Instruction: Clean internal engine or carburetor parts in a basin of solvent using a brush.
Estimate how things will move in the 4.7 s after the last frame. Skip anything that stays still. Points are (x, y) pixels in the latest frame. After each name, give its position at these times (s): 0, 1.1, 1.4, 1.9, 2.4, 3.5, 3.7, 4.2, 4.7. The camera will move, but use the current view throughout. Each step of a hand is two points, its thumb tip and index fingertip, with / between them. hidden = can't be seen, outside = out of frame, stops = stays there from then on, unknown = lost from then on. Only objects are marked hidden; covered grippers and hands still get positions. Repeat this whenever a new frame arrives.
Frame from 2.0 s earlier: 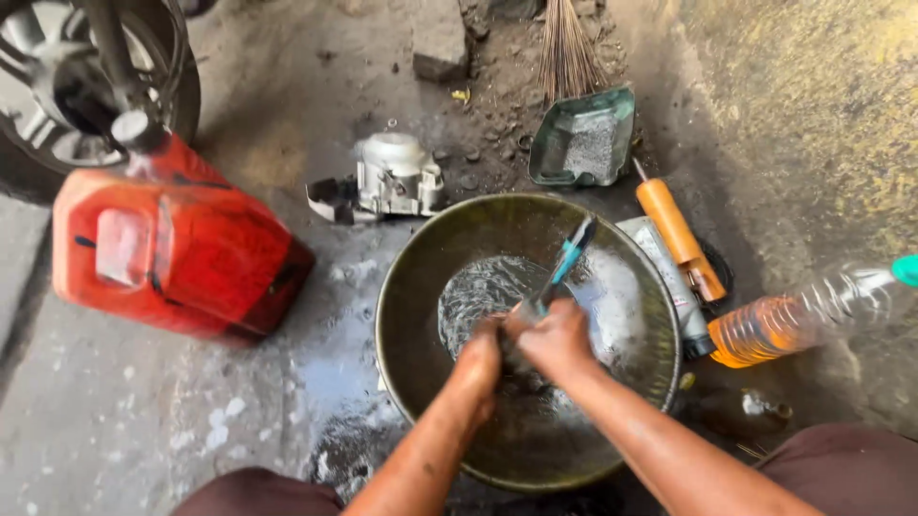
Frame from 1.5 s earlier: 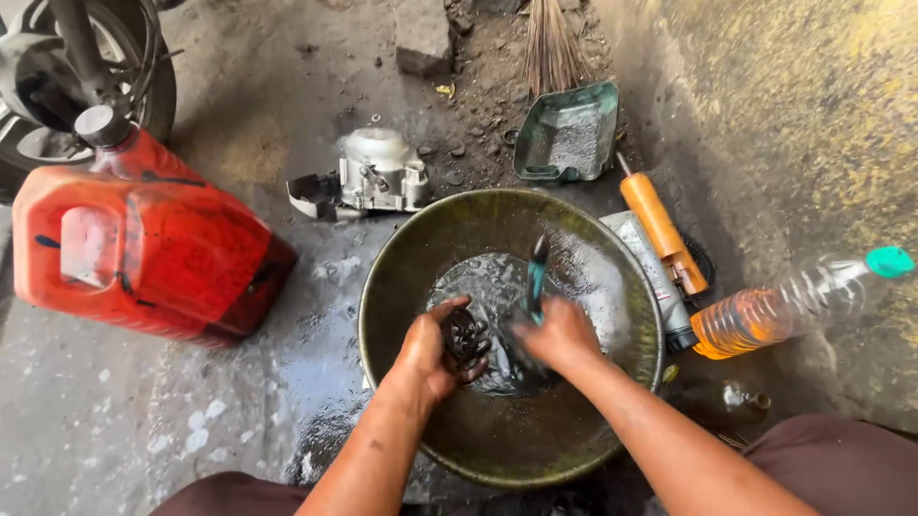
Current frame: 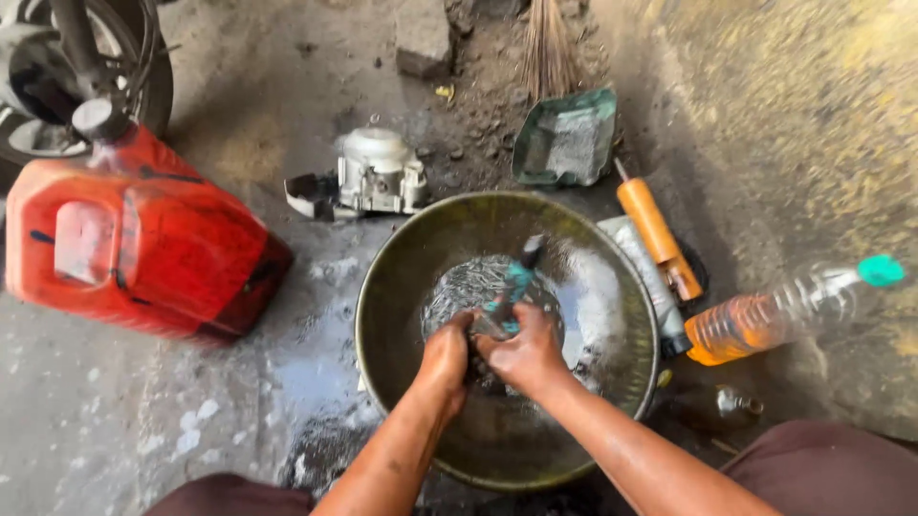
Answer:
teal and black paintbrush: (511, 294) (505, 292) (522, 283) (521, 273) (523, 272) (557, 279) (533, 316) (500, 293) (485, 326)
handful of small dark metal parts: (479, 358) (470, 359) (480, 357) (489, 356) (487, 352) (464, 339) (450, 330) (464, 332) (453, 334)
left hand: (475, 314)/(499, 319) (462, 318)/(479, 319) (481, 322)/(506, 329) (466, 308)/(495, 319) (465, 298)/(496, 316) (429, 294)/(475, 313) (419, 292)/(461, 300) (449, 302)/(471, 300) (443, 298)/(468, 293)
right hand: (491, 332)/(496, 313) (485, 335)/(493, 331) (484, 332)/(486, 322) (482, 331)/(488, 324) (486, 318)/(494, 314) (510, 312)/(522, 308) (533, 335)/(542, 316) (476, 340)/(481, 323) (481, 350)/(486, 336)

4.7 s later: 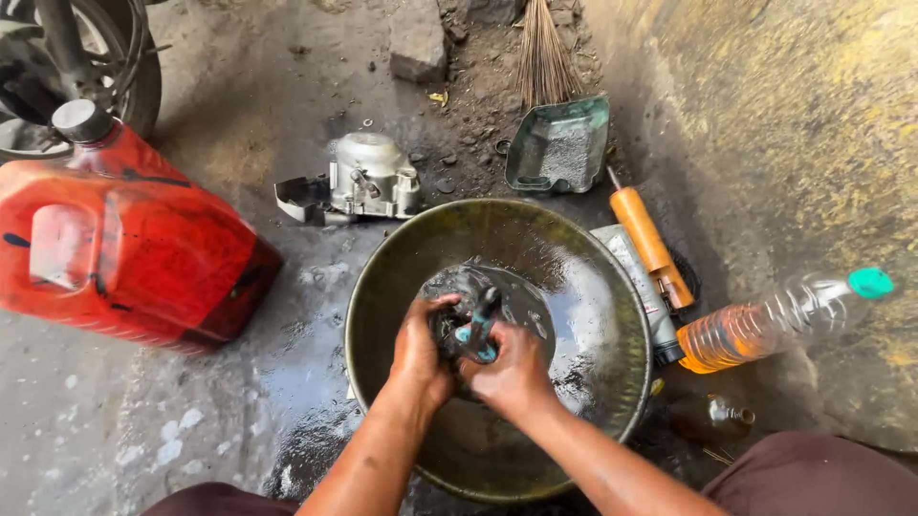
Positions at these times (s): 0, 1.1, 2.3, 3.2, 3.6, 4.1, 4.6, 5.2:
teal and black paintbrush: (479, 327) (481, 404) (471, 389) (488, 318) (503, 294) (495, 301) (499, 296) (496, 310)
handful of small dark metal parts: (446, 334) (465, 357) (463, 363) (479, 364) (484, 366) (482, 371) (468, 345) (472, 341)
left hand: (437, 298)/(462, 293) (455, 303)/(473, 324) (458, 303)/(475, 313) (469, 313)/(488, 329) (474, 314)/(496, 331) (471, 315)/(493, 329) (458, 309)/(473, 312) (457, 309)/(486, 309)
right hand: (474, 351)/(479, 337) (472, 388)/(458, 373) (463, 398)/(448, 360) (472, 349)/(469, 327) (474, 340)/(483, 323) (480, 336)/(488, 323) (485, 337)/(495, 322) (478, 335)/(489, 316)

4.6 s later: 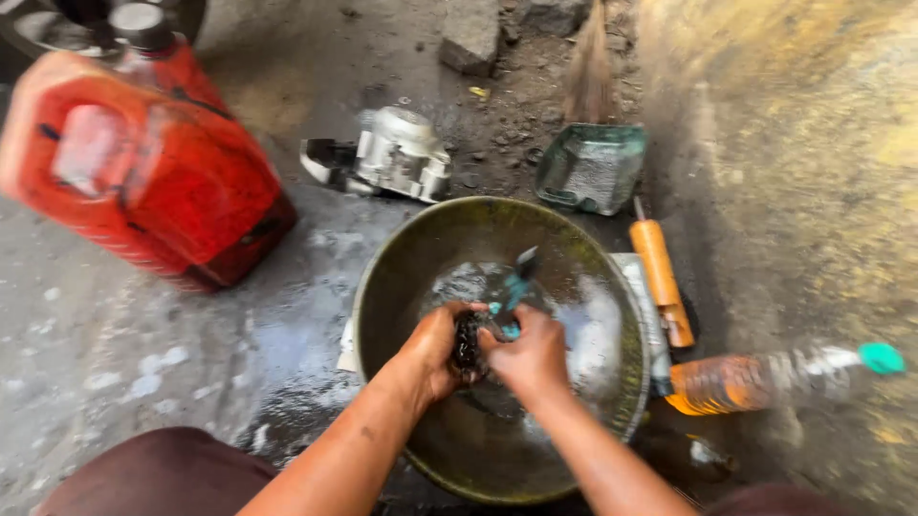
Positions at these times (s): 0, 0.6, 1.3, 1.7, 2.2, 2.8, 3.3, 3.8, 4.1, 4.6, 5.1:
teal and black paintbrush: (509, 301) (506, 313) (544, 292) (565, 283) (528, 321) (546, 290) (549, 294) (538, 298) (542, 304) (519, 312) (519, 302)
handful of small dark metal parts: (468, 341) (471, 338) (476, 349) (504, 349) (460, 337) (476, 354) (479, 362) (465, 352) (461, 350) (456, 364) (455, 366)
left hand: (466, 304)/(480, 310) (464, 303)/(492, 310) (462, 301)/(486, 314) (486, 321)/(499, 312) (451, 302)/(481, 317) (472, 324)/(488, 343) (478, 331)/(487, 351) (469, 311)/(480, 332) (461, 313)/(472, 335) (466, 333)/(483, 346) (474, 328)/(487, 341)
right hand: (487, 337)/(499, 325) (483, 334)/(498, 318) (503, 317)/(511, 309) (506, 314)/(511, 314) (522, 327)/(537, 320) (491, 326)/(501, 317) (498, 331)/(508, 316) (508, 316)/(517, 306) (500, 342)/(508, 327) (486, 338)/(490, 320) (488, 322)/(493, 317)

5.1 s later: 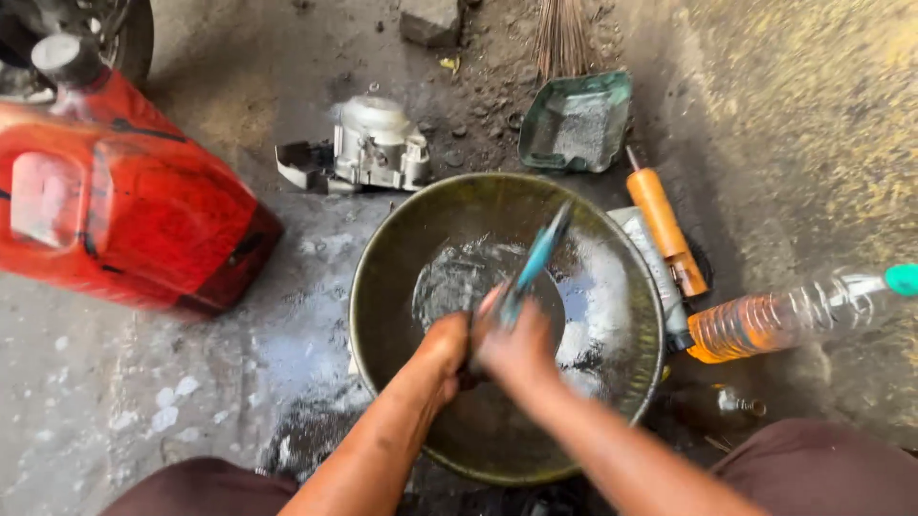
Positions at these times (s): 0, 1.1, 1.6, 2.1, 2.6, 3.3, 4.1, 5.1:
teal and black paintbrush: (522, 284) (538, 280) (519, 295) (518, 278) (510, 288) (557, 266) (499, 302) (479, 352)
handful of small dark metal parts: (470, 358) (479, 334) (455, 334) (464, 338) (463, 329) (465, 321) (472, 326) (463, 338)
left hand: (483, 316)/(498, 328) (465, 299)/(490, 297) (461, 288)/(491, 287) (460, 286)/(489, 288) (461, 287)/(489, 285) (451, 289)/(479, 291) (464, 285)/(484, 288) (470, 292)/(482, 301)
right hand: (494, 310)/(497, 304) (492, 319)/(494, 298) (492, 298)/(493, 286) (478, 319)/(477, 296) (489, 316)/(484, 289) (538, 282)/(549, 277) (490, 324)/(488, 303) (482, 373)/(470, 339)

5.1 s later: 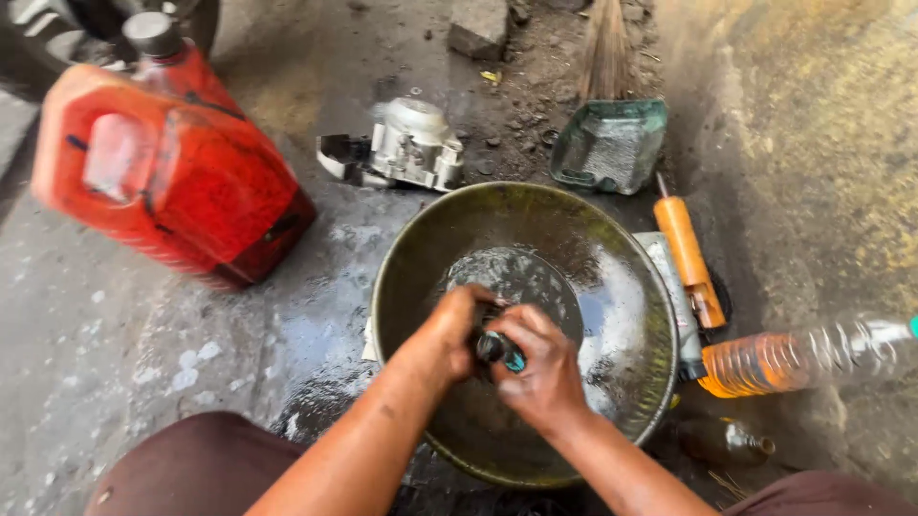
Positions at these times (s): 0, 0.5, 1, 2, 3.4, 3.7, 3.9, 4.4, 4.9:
teal and black paintbrush: (499, 351) (542, 348) (673, 395) (499, 311) (517, 301) (513, 308) (545, 299) (557, 301) (522, 316)
handful of small dark metal parts: (480, 338) (501, 350) (558, 387) (481, 348) (476, 354) (469, 359) (476, 359) (489, 363) (476, 374)
left hand: (493, 296)/(504, 306) (508, 306)/(526, 310) (575, 323)/(597, 336) (478, 284)/(496, 296) (473, 317)/(497, 320) (474, 314)/(498, 312) (480, 317)/(500, 320) (495, 320)/(504, 332) (490, 326)/(504, 340)
right hand: (499, 371)/(492, 337) (532, 370)/(538, 346) (646, 461)/(670, 429) (507, 346)/(524, 324) (494, 339)/(495, 318) (488, 345)/(493, 330) (490, 342)/(505, 318) (496, 349)/(506, 329) (495, 364)/(495, 349)

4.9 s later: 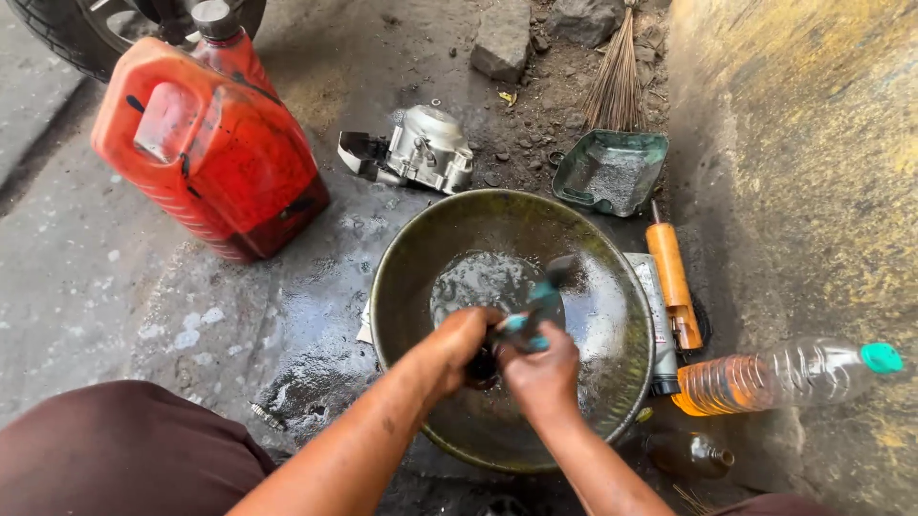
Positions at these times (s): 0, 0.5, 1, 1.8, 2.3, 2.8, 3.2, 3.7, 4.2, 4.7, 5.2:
teal and black paintbrush: (532, 312) (528, 323) (518, 333) (578, 311) (569, 291) (566, 286) (585, 305) (589, 302) (515, 317) (547, 310) (529, 303)
handful of small dark metal parts: (482, 363) (485, 361) (490, 363) (472, 335) (518, 341) (498, 338) (505, 340) (509, 345) (495, 345) (475, 316) (488, 344)
left hand: (500, 320)/(512, 334) (497, 323)/(506, 341) (503, 323)/(513, 340) (460, 295)/(492, 311) (500, 313)/(516, 314) (496, 294)/(522, 309) (495, 295)/(529, 307) (496, 295)/(528, 308) (497, 300)/(511, 315) (467, 284)/(492, 287) (495, 297)/(513, 301)
right hand: (502, 355)/(503, 340) (501, 356)/(501, 342) (501, 355)/(502, 336) (547, 333)/(558, 328) (513, 342)/(520, 327) (512, 326)/(521, 312) (517, 329)/(530, 316) (524, 320)/(529, 312) (513, 339)/(513, 311) (527, 337)/(534, 327) (494, 330)/(505, 305)

